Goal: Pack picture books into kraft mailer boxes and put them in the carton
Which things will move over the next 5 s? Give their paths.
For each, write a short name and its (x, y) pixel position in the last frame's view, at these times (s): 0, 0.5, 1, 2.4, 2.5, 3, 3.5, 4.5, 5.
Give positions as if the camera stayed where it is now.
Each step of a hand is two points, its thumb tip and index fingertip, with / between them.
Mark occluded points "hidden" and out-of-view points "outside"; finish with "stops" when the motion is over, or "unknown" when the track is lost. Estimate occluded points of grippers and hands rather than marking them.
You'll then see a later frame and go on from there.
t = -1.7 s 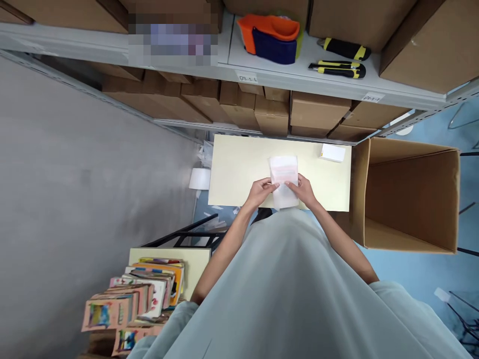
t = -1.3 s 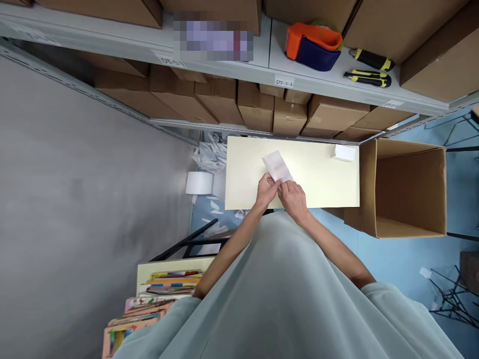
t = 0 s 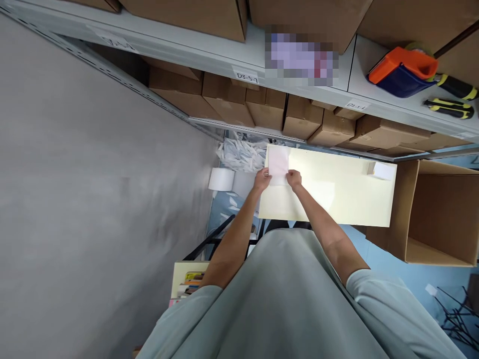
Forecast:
kraft mailer box with white label: hidden hidden hidden hidden hidden hidden outside (387, 208) (395, 217)
left hand: (272, 176)/(270, 171) (268, 197)/(266, 192) outside unknown
right hand: (285, 174)/(285, 173) (307, 195)/(303, 193) (263, 348)/(258, 320) unknown

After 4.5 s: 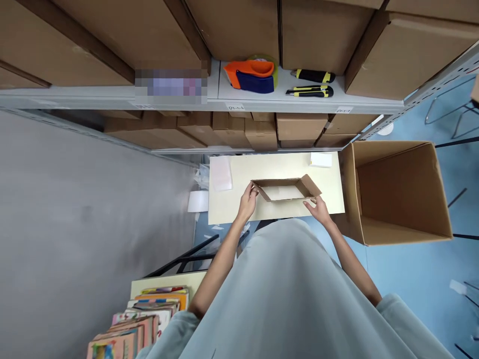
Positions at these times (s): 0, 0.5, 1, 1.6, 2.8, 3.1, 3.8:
left hand: (254, 186)/(257, 180) (256, 198)/(260, 185) (249, 193)/(252, 181) (256, 195)/(257, 180) (262, 181)/(260, 178) (263, 184)/(255, 177) (263, 179)/(256, 170)
right hand: (303, 200)/(307, 194) (310, 193)/(310, 197) (307, 186)/(307, 190) (299, 168)/(301, 166) (295, 181)/(298, 178) (295, 189)/(295, 183) (294, 177)/(294, 174)

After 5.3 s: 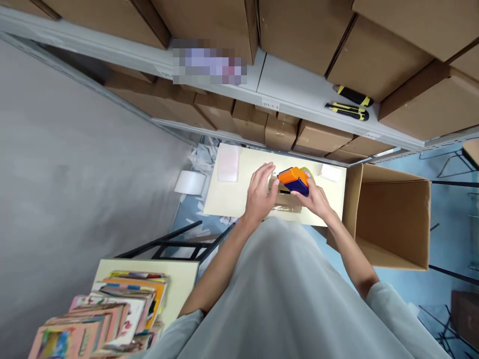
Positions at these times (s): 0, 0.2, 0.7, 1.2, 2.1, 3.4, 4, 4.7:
orange and blue tape dispenser: (295, 181) (295, 193) (301, 203) (310, 212) (314, 216) (291, 200) (292, 193) (292, 195)
left hand: (276, 181)/(277, 166) (279, 189)/(280, 178) (285, 202)/(288, 192) (293, 223)/(297, 204) (289, 227)/(297, 225) (263, 191)/(263, 196) (261, 189)/(260, 192) (264, 192)/(265, 188)
right hand: (291, 191)/(299, 180) (290, 204)/(299, 194) (294, 216)/(304, 206) (305, 226)/(311, 218) (313, 222)/(311, 220) (291, 207)/(301, 206) (288, 198)/(299, 198) (288, 201)/(297, 199)

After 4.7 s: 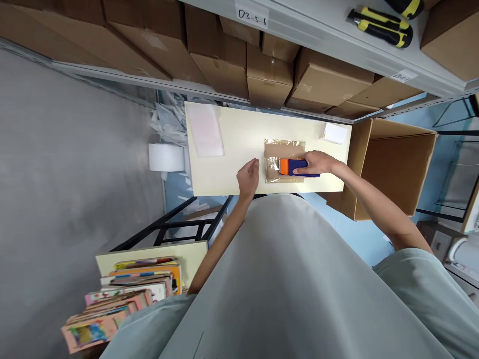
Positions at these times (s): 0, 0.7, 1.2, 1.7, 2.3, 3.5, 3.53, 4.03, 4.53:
kraft mailer box with white label: (284, 160) (289, 161) (291, 161) (290, 161) (305, 160) (312, 160) (312, 160) (300, 159) (305, 161)
orange and blue tape dispenser: (297, 167) (303, 168) (350, 167) (333, 167) (346, 160) outside stops
left hand: (262, 165)/(261, 159) (286, 175)/(278, 148) (290, 176)/(278, 146) (292, 175)/(278, 146) (327, 178)/(319, 144) (301, 96)/(282, 51) (297, 110)/(282, 70) (299, 182)/(297, 164) (294, 174)/(281, 159)
right hand: (293, 174)/(301, 170) (299, 174)/(307, 170) (347, 173)/(351, 175) (330, 171)/(334, 170) (341, 163)/(344, 162) (335, 41)/(331, 20) (338, 65)/(332, 44) (307, 178)/(305, 164) (314, 172)/(316, 160)

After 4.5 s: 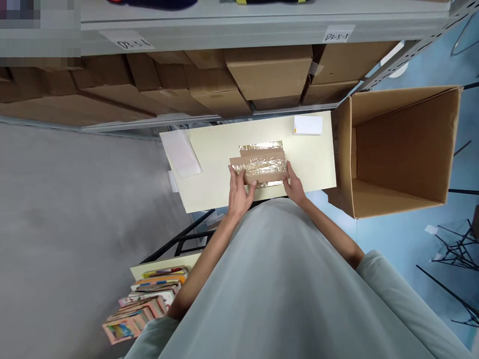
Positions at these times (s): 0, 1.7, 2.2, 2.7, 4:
kraft mailer box with white label: (260, 166) (260, 169) (253, 154) (262, 155) (262, 169)
left hand: (256, 182)/(244, 167) (237, 170)/(236, 160) (208, 163)/(218, 154) (236, 177)/(237, 172) (223, 178)/(226, 179)
right hand: (283, 175)/(288, 159) (281, 166)/(288, 156) (285, 158)/(285, 154) (285, 171)/(289, 165) (292, 168)/(295, 170)

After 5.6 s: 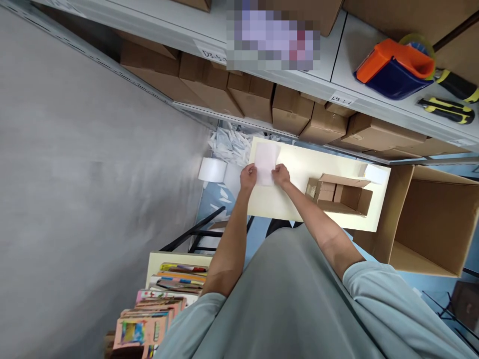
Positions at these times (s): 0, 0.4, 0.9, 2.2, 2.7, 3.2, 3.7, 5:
pink booklet in translucent sleeve: (266, 164) (288, 171) (357, 191) (376, 201) (352, 187) (326, 193) (336, 194) hidden
kraft mailer box with white label: (341, 195) (341, 195) (341, 195) (341, 195) (327, 189) (328, 186) (330, 187) (326, 189)
left hand: (255, 167)/(255, 165) (276, 177)/(275, 170) (357, 203)/(342, 196) (370, 207)/(356, 204) (319, 194)/(316, 190) (315, 194)/(314, 194) (316, 198)/(315, 194) (322, 196)/(323, 193)
right hand: (273, 171)/(273, 168) (295, 185)/(298, 181) (372, 206)/(361, 195) (399, 209)/(379, 199) (371, 190)/(361, 184) (340, 195)/(333, 192) (355, 199)/(348, 193) (361, 199)/(359, 196)

